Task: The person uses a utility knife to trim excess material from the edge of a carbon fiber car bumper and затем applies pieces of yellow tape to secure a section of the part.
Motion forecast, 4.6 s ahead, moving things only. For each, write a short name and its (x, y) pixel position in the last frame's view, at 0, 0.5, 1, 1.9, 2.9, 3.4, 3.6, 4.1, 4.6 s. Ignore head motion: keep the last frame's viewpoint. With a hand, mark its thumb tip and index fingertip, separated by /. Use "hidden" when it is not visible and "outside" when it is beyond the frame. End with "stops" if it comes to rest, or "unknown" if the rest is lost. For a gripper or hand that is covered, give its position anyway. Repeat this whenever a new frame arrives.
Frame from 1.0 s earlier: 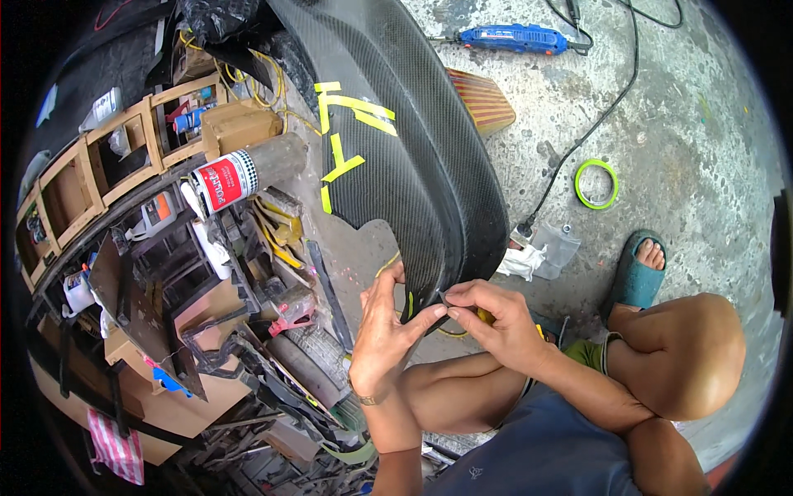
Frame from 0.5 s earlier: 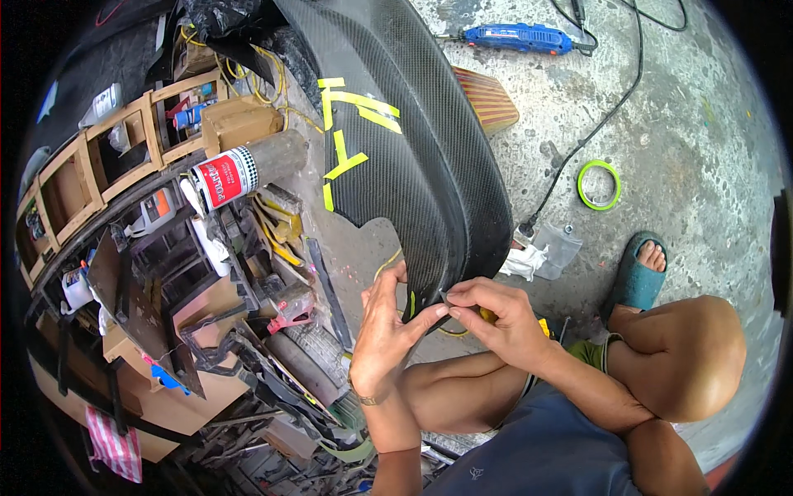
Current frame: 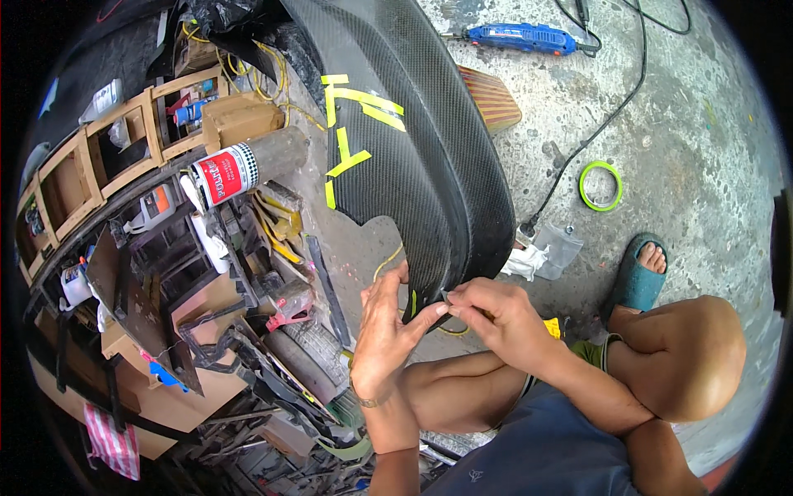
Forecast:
left hand: (441, 307)/(405, 261) (444, 305)/(410, 262) (444, 306)/(406, 260) (444, 305)/(406, 260) (445, 306)/(404, 261) (443, 306)/(404, 261) (445, 307)/(405, 262) (446, 306)/(405, 262) (449, 282)/(413, 262)

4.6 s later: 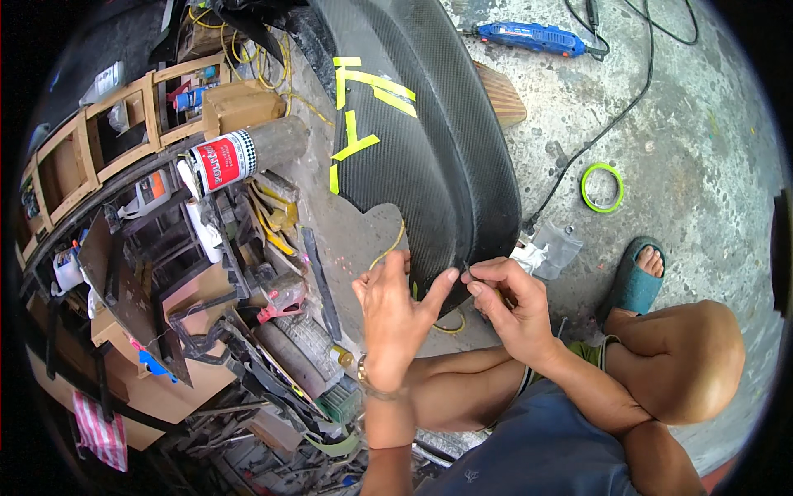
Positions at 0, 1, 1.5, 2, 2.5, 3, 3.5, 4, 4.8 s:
yellow utility knife: (506, 295) (493, 308) (497, 297) (491, 304) (491, 304) (496, 299) (491, 306) stops
left hand: (451, 276)/(415, 254) (442, 291)/(408, 247) (443, 294)/(408, 247) (451, 290)/(405, 247) stops
right hand: (471, 286)/(473, 274) (460, 303)/(458, 288) (470, 285)/(470, 274) (460, 294)/(457, 285) (460, 293)/(454, 286) (468, 288)/(464, 279) (461, 298)/(459, 289) stops

